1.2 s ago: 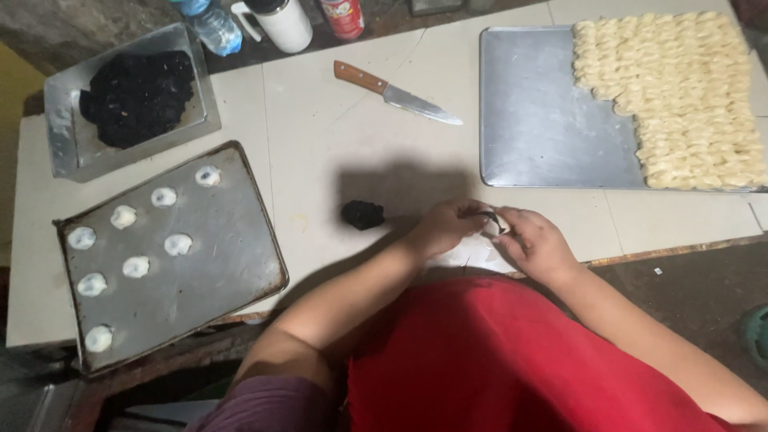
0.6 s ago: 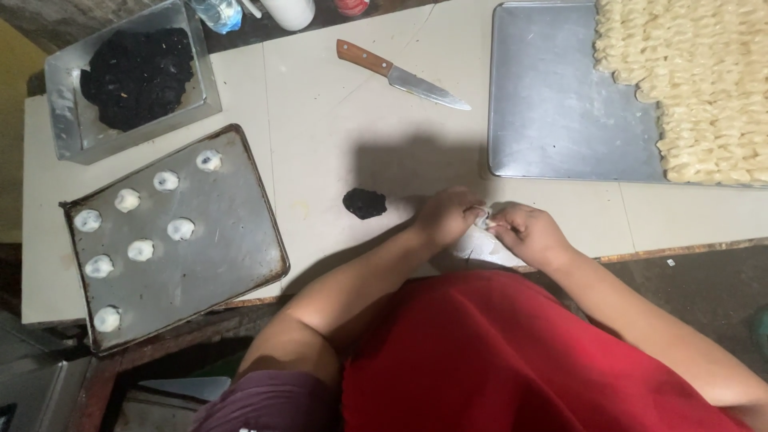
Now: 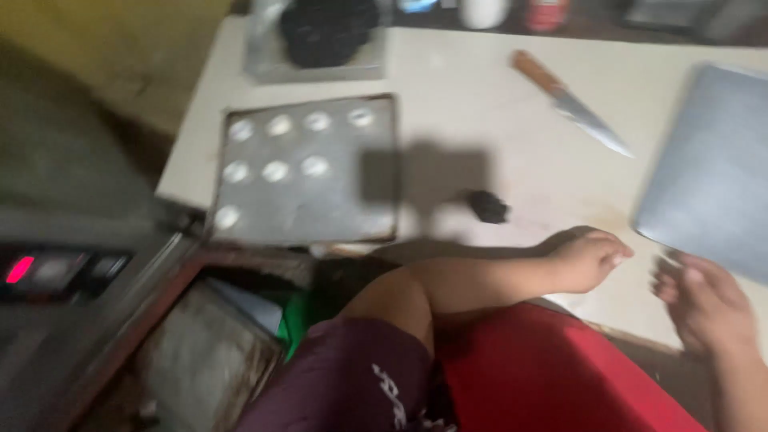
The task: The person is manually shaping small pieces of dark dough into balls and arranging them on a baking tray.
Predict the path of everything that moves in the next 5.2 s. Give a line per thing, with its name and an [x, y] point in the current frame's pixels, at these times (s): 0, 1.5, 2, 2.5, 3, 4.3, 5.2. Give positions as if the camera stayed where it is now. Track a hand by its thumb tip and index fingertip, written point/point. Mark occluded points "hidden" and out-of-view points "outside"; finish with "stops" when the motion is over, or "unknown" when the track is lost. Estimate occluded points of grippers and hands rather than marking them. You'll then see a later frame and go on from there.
lump of dark dough: [487, 206] [481, 200] [507, 216] [530, 227] [512, 213] [545, 231] [508, 213]
left hand: [621, 267]/[629, 258] [354, 177]/[349, 154] [406, 195]/[416, 182] [531, 226]/[534, 216] [511, 210]/[520, 203] [552, 236]/[556, 226] [527, 216]/[529, 199]
right hand: [688, 274]/[678, 262] [485, 217]/[489, 201] [516, 237]/[530, 203] [506, 239]/[527, 214] [541, 223]/[566, 210] [564, 231]/[557, 229] [547, 284]/[542, 268]

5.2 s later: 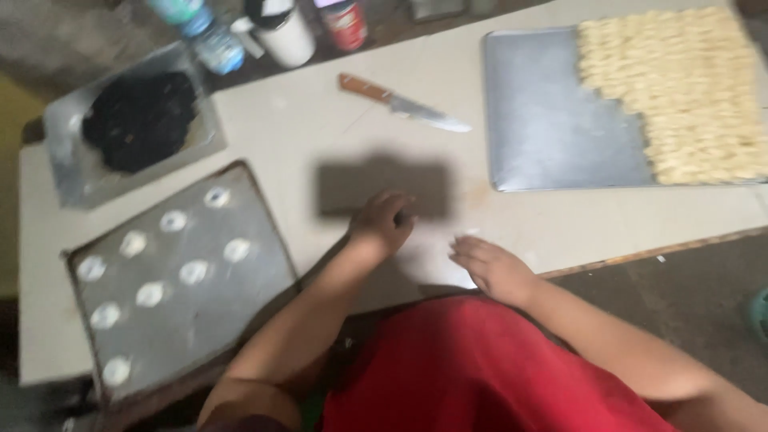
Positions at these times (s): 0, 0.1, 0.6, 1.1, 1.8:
lump of dark dough: [402, 218] [416, 209] hidden hidden [388, 226]
pale dough piece: hidden hidden [609, 100] [526, 222] [495, 223]
left hand: [416, 216]/[412, 198] [436, 210]/[434, 192] [597, 111]/[610, 96] [524, 218]/[523, 213] [502, 221]/[497, 224]
right hand: [464, 265]/[453, 252] [505, 262]/[500, 251] [668, 341]/[660, 349] [653, 317]/[649, 325] [513, 252]/[519, 225]

